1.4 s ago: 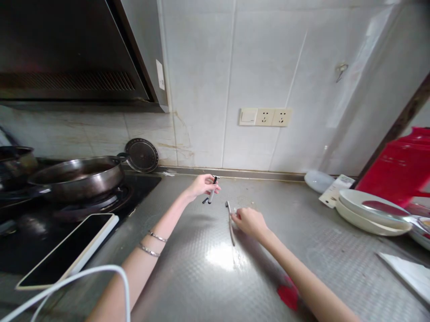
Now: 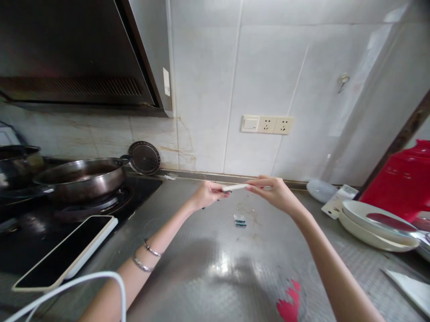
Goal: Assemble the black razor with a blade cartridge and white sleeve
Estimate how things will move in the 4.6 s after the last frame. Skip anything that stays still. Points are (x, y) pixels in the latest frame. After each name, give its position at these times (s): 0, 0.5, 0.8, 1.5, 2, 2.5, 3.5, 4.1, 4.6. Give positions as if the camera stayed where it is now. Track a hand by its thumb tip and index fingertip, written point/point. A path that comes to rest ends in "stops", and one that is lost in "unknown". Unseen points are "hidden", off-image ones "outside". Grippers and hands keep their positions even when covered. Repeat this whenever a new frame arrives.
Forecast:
black razor handle: (222, 192) (225, 191) (226, 191) (230, 193) (227, 194) (229, 193) (225, 194) (226, 205) (218, 188)
white toothbrush: (247, 186) (255, 183) (256, 183) (257, 185) (253, 189) (261, 189) (261, 188) (260, 185) (251, 179)
left hand: (228, 198)/(232, 193) (229, 197)/(232, 193) (230, 198)/(233, 194) (232, 200)/(236, 195) (233, 200)/(236, 196) (232, 199)/(235, 194) (232, 197)/(231, 194) (236, 201)/(235, 199) (222, 185)/(226, 191)
right hand: (250, 187)/(246, 184) (253, 185)/(249, 182) (254, 186)/(249, 183) (256, 189)/(250, 186) (257, 191)/(251, 189) (260, 192)/(255, 190) (261, 191)/(256, 189) (261, 190)/(257, 192) (251, 181)/(246, 174)

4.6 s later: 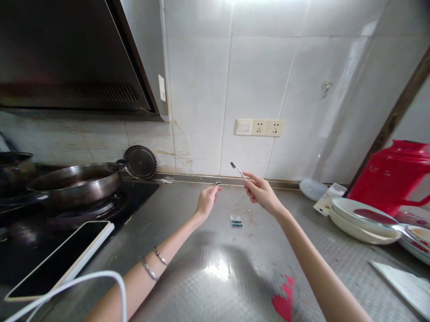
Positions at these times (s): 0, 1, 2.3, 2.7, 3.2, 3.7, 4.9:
black razor handle: (214, 190) (220, 194) (218, 193) (219, 192) (219, 194) (217, 193) (216, 201)
white toothbrush: (245, 180) (241, 212) (238, 217) (238, 216) (233, 213) (226, 218) (242, 203)
left hand: (218, 187)/(222, 193) (225, 191)/(225, 199) (225, 191)/(225, 198) (224, 190)/(224, 199) (226, 193)/(226, 198) (224, 192)/(224, 197) (227, 199)/(217, 210)
right hand: (244, 181)/(240, 175) (233, 205)/(234, 195) (236, 207)/(236, 196) (236, 207)/(237, 195) (232, 205)/(235, 193) (228, 207)/(228, 196) (237, 200)/(235, 201)

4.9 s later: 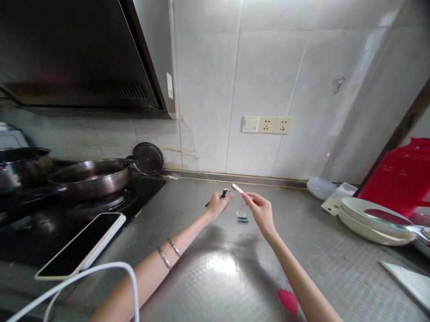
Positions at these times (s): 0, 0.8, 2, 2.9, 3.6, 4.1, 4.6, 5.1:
black razor handle: (222, 197) (222, 197) (219, 217) (218, 209) (221, 209) (222, 212) (220, 209) (224, 211)
white toothbrush: (249, 199) (246, 201) (239, 207) (248, 206) (234, 241) (227, 244) (224, 252) (234, 244)
left hand: (234, 194)/(224, 205) (233, 197)/(224, 205) (234, 222)/(221, 218) (233, 213)/(221, 216) (232, 204)/(224, 218) (235, 206)/(224, 219) (233, 205)/(224, 218) (236, 207)/(226, 222)
right hand: (245, 196)/(242, 197) (242, 199)/(239, 201) (235, 206)/(235, 210) (242, 204)/(241, 209) (230, 224)/(227, 235) (226, 224)/(223, 235) (225, 227)/(221, 238) (230, 226)/(227, 237)

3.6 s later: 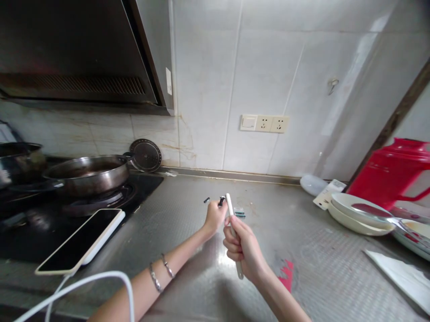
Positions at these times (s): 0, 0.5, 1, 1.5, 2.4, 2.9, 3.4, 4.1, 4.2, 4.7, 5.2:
black razor handle: (220, 204) (221, 207) (220, 204) (224, 206) (223, 216) (223, 218) (221, 217) (221, 217) (222, 217) (222, 217) (219, 205)
white toothbrush: (234, 233) (227, 236) (225, 243) (234, 235) (237, 199) (239, 202) (242, 203) (242, 203) (241, 202) (238, 203) (244, 197)
left hand: (231, 199)/(223, 213) (234, 201)/(223, 213) (232, 200)/(223, 213) (235, 202)/(226, 217) (231, 206)/(226, 213) (232, 207)/(226, 215) (230, 207)/(224, 214) (231, 207)/(224, 214) (231, 207)/(225, 214) (230, 208)/(224, 213) (228, 203)/(220, 211)
right hand: (230, 217)/(228, 228) (227, 217)/(223, 228) (226, 220)/(222, 230) (231, 219)/(227, 229) (231, 197)/(238, 208) (232, 200)/(238, 211) (234, 200)/(238, 210) (234, 199)/(238, 210) (234, 199)/(237, 209) (233, 199)/(236, 209) (238, 195)/(240, 205)

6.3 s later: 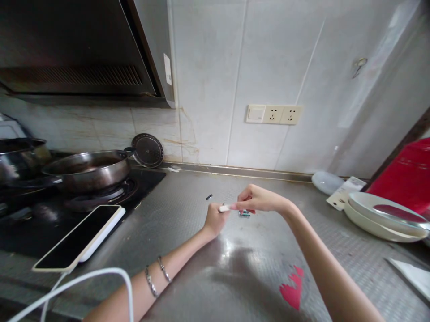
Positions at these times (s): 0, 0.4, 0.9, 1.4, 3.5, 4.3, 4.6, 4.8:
black razor handle: (220, 211) (221, 212) (217, 206) (218, 205) (222, 209) (220, 206) (218, 203) (217, 201)
white toothbrush: (239, 207) (240, 205) (258, 185) (248, 209) (236, 231) stops
black and green blade cartridge: (245, 213) (245, 213) (245, 213) (245, 213) (244, 212) (244, 204) (237, 203) (235, 203)
right hand: (237, 207)/(245, 214) (239, 207)/(247, 214) (255, 189)/(262, 197) (243, 199)/(247, 208) (246, 210)/(244, 213) (246, 204)/(243, 206) (240, 203)/(235, 206) (239, 204)/(233, 204)

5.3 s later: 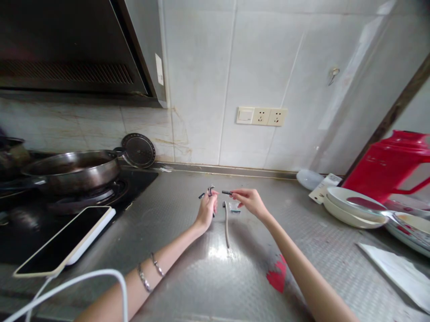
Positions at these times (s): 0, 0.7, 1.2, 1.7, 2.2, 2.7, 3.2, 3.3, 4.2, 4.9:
black razor handle: (212, 201) (224, 207) (224, 207) (224, 208) (224, 208) (220, 207) (219, 205) (219, 205) (217, 217) (217, 217)
black and green blade cartridge: (227, 192) (224, 192) (224, 192) (225, 194) (226, 194) (220, 189) (215, 187) (216, 187) (216, 202) (217, 202)
left hand: (217, 195)/(220, 196) (229, 206)/(229, 209) (230, 206)/(229, 210) (230, 207)/(230, 211) (231, 207)/(230, 212) (225, 200)/(228, 201) (222, 198)/(221, 202) (222, 198)/(221, 203) (207, 193)/(206, 202) (202, 198)/(200, 199)
right hand: (233, 195)/(229, 194) (232, 194)/(227, 193) (231, 195)/(227, 196) (232, 196)/(227, 197) (232, 197)/(228, 197) (232, 192)/(230, 195) (219, 211)/(225, 217) (219, 211)/(224, 219) (217, 215)/(224, 226) (236, 201)/(237, 211)

